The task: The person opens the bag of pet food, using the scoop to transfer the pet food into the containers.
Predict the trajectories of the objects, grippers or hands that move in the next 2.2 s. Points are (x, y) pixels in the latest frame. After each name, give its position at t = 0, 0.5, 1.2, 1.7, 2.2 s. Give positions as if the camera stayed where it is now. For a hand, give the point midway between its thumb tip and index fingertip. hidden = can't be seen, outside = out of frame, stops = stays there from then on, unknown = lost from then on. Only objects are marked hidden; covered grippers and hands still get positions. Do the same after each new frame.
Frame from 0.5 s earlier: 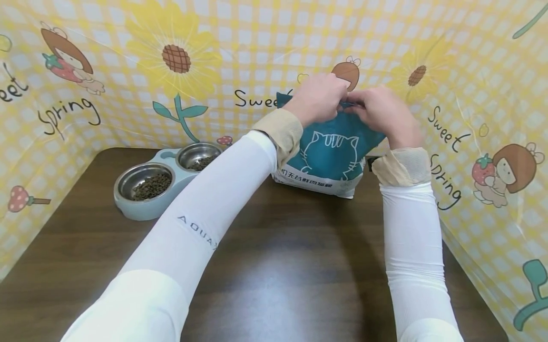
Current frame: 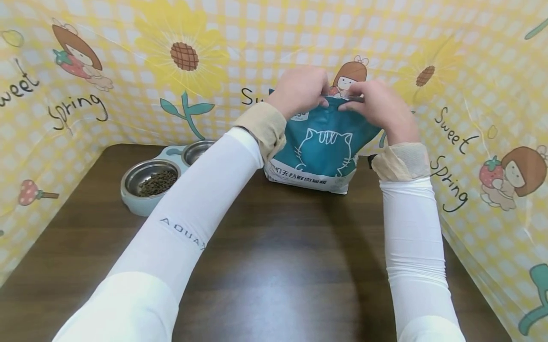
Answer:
teal pet food bag: (319, 144) (315, 141) (311, 133) (310, 131) hidden
left hand: (318, 104) (301, 100) (293, 90) (287, 84) unknown
right hand: (334, 106) (341, 107) (340, 96) (339, 92) unknown

